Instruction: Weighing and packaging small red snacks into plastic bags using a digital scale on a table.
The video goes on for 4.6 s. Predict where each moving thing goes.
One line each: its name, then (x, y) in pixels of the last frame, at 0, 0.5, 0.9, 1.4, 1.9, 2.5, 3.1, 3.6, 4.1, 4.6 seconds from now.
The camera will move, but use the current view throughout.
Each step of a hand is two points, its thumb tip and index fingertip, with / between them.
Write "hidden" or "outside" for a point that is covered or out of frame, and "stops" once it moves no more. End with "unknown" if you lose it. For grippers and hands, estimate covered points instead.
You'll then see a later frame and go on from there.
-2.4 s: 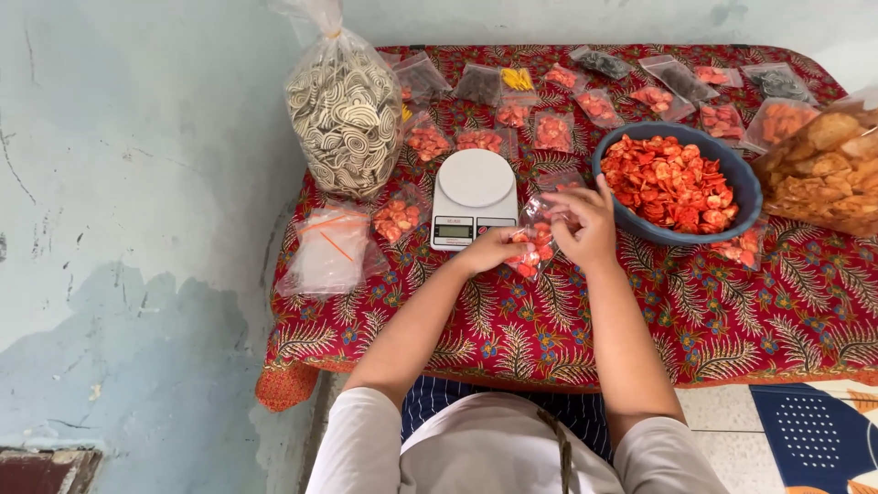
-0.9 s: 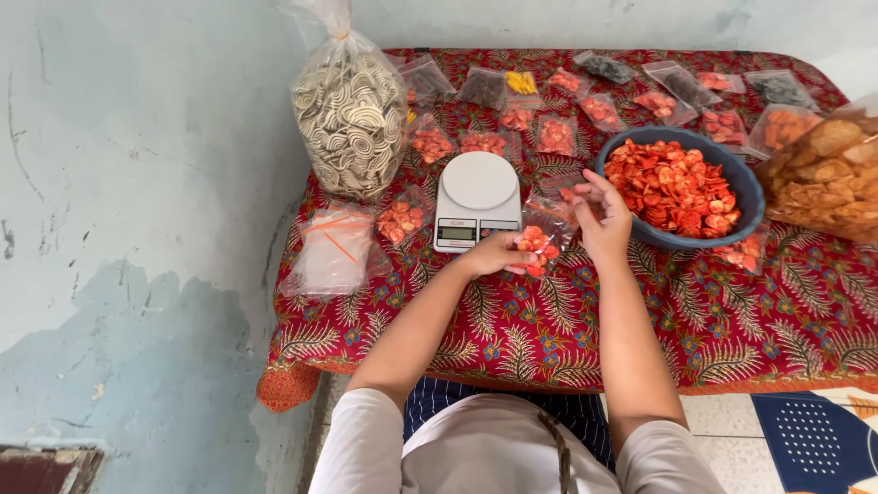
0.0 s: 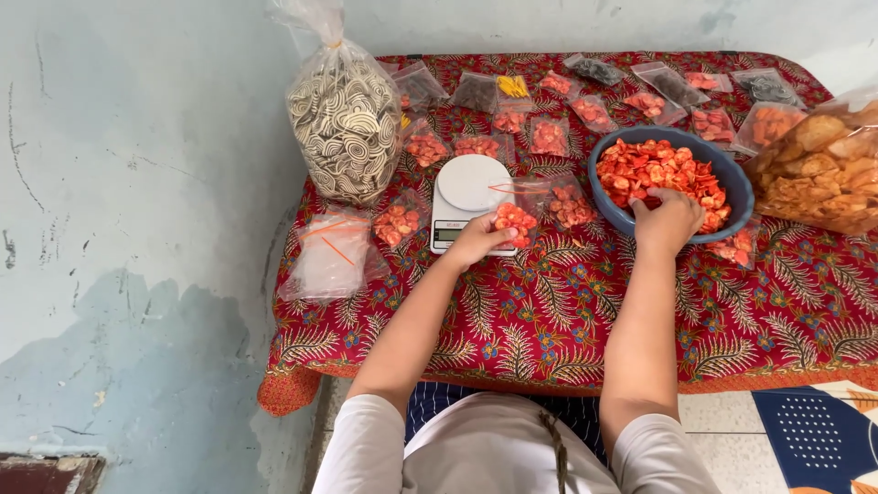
small clear zip bag of red snacks: (517, 214) (517, 217) (520, 220) (523, 226) (525, 228) (463, 179) (471, 182) (479, 183) (506, 208) (525, 240)
small red snack piece: hidden hidden hidden (571, 191) (539, 216) hidden hidden hidden hidden hidden
left hand: (517, 231)/(518, 218) (517, 233)/(518, 220) (518, 236)/(518, 222) (519, 241)/(523, 224) (522, 243)/(525, 229) (472, 194)/(468, 186) (478, 197)/(474, 187) (487, 200)/(484, 190) (506, 215)/(506, 215) (522, 248)/(524, 240)
right hand: (636, 202)/(652, 193) (630, 203)/(642, 197) (623, 198)/(635, 192) (572, 196)/(576, 184) (556, 205)/(554, 194) (665, 195)/(669, 186) (630, 212)/(638, 196) (628, 211)/(633, 201) (635, 193)/(641, 188) (556, 203)/(563, 199)

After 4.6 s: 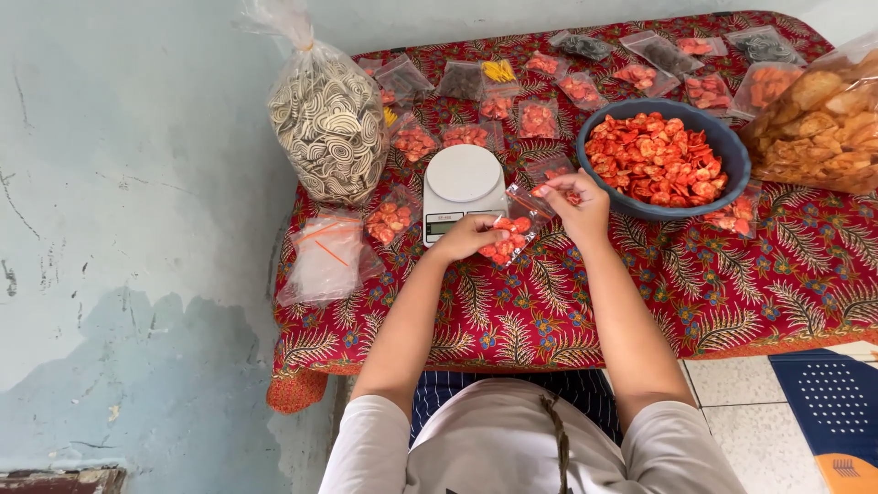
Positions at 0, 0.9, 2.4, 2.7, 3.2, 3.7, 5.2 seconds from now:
small clear zip bag of red snacks: (513, 229) (408, 173) (420, 174) (419, 168) (421, 166) (465, 178) (483, 186)
white digital kitchen scale: (465, 195) (465, 195) (484, 206) stops
left hand: (511, 237)/(513, 230) (405, 187)/(401, 182) (419, 179)/(415, 182) (428, 185)/(416, 171) (433, 187)/(417, 175) (455, 203)/(461, 175) (472, 206)/(474, 190)
right hand: (541, 190)/(548, 185) (480, 257)/(476, 229) (522, 191)/(521, 188) (524, 190)/(520, 188) (530, 186)/(518, 187) (554, 176)/(537, 175) (520, 187)/(510, 186)

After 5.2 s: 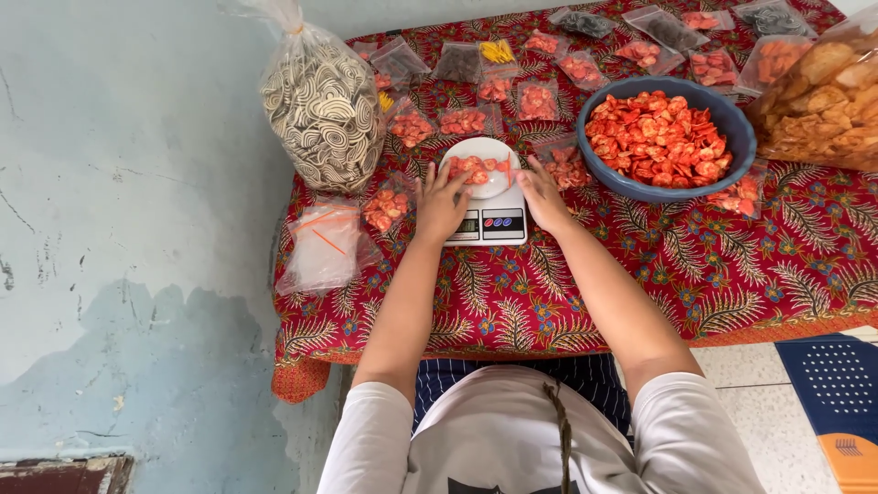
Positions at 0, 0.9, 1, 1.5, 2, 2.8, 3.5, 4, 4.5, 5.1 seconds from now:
left hand: (469, 191)/(472, 174) (475, 195)/(479, 179) (476, 196)/(479, 177) (481, 199)/(488, 180) (482, 201)/(488, 179) (457, 179)/(455, 157) (464, 193)/(447, 153) (487, 225)/(446, 167) (493, 224)/(469, 175) (473, 211)/(470, 173)
right hand: (518, 170)/(509, 170) (512, 176)/(502, 173) (514, 175)/(502, 171) (499, 181)/(500, 168) (512, 177)/(504, 178) (527, 169)/(528, 164) (632, 155)/(646, 151) (641, 165)/(643, 152) (625, 172)/(639, 148) (624, 135)/(634, 107)

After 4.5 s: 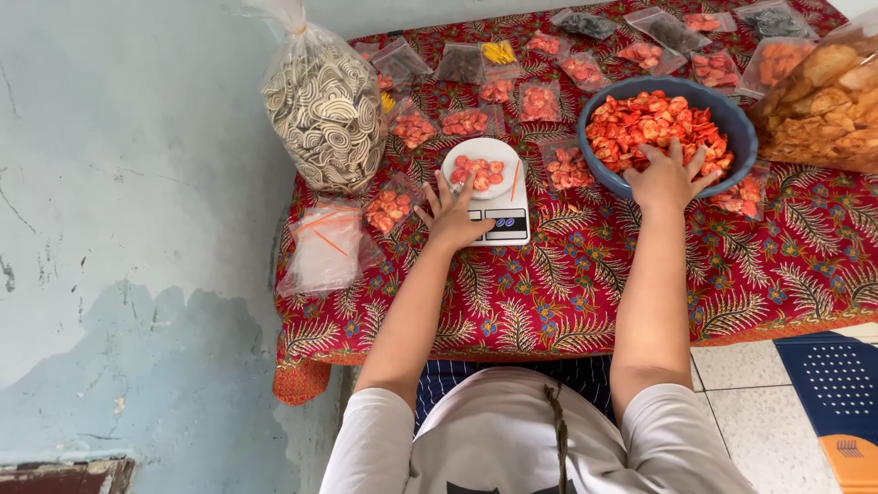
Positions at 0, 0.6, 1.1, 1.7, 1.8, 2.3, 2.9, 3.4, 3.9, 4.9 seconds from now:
small clear zip bag of red snacks: (481, 174) (478, 185) (476, 179) (461, 163) (461, 165) (491, 189) (493, 193) (455, 168) (457, 175) (495, 206)
small red snack piece: hidden hidden hidden hidden hidden (581, 127) (492, 165) hidden hidden hidden
left hand: (496, 225)/(472, 175) (476, 211)/(472, 174) (457, 191)/(461, 168) (454, 175)/(451, 164) (462, 182)/(456, 164) (490, 207)/(491, 183) (493, 209)/(497, 186) (462, 183)/(459, 163) (457, 175)/(457, 171) (495, 205)/(496, 198)
right hand: (628, 173)/(642, 149) (627, 136)/(637, 108) (635, 162)/(645, 136) (630, 148)/(640, 140) (628, 147)/(638, 140) (576, 129)/(581, 121) (504, 164)/(503, 158) (554, 123)/(548, 116) (625, 159)/(624, 153) (589, 144)/(600, 129)

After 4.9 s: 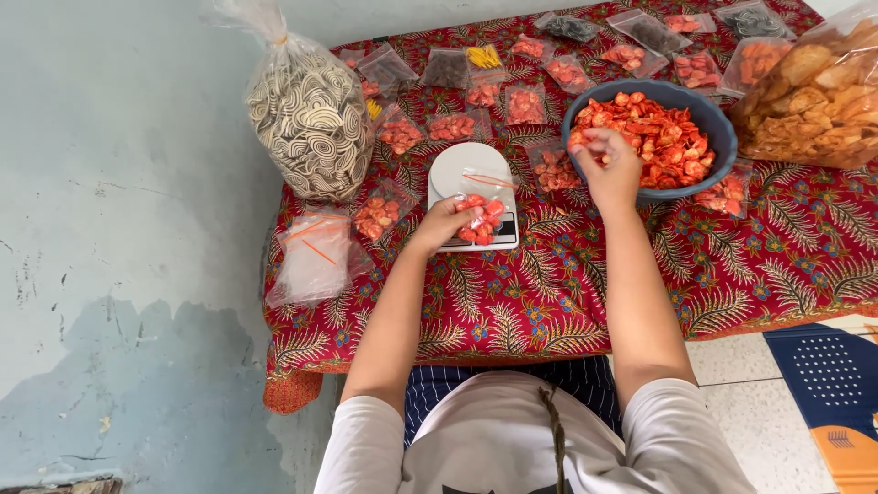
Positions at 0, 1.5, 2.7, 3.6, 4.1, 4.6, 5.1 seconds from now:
small red snack piece: hidden hidden hidden hidden (574, 147) (508, 180) (502, 187)
right hand: (574, 147)/(584, 132) (551, 161)/(548, 154) (601, 157)/(601, 152) (596, 158)/(598, 153) (579, 147)/(583, 142) (512, 184)/(517, 175) (506, 188)/(511, 180)

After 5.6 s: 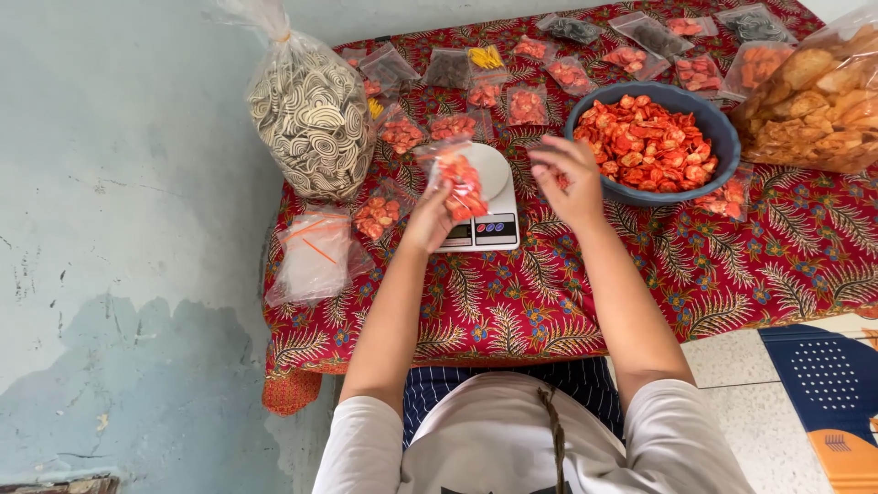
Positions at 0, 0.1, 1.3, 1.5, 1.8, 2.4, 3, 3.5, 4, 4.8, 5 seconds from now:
small clear zip bag of red snacks: (456, 180) (441, 172) (455, 178) (459, 179) (461, 183) (476, 200) (487, 218) (448, 179) (410, 164) (437, 172) (444, 174)
small red snack piece: hidden hidden hidden hidden hidden (582, 142) (518, 179) hidden hidden hidden hidden
left hand: (451, 178)/(455, 167) (435, 174)/(433, 164) (459, 186)/(457, 175) (470, 192)/(463, 170) (475, 200)/(466, 173) (483, 207)/(482, 182) (492, 229)/(495, 198) (454, 183)/(451, 169) (426, 190)/(408, 157) (444, 188)/(433, 171) (451, 186)/(443, 166)
right hand: (536, 162)/(531, 154) (563, 148)/(560, 139) (596, 159)/(596, 152) (596, 159)/(595, 157) (592, 159)/(593, 156) (591, 143)/(588, 139) (525, 180)/(525, 177) (515, 184)/(504, 172) (493, 223)/(483, 227) (489, 227)/(479, 229) (488, 222)/(480, 215)

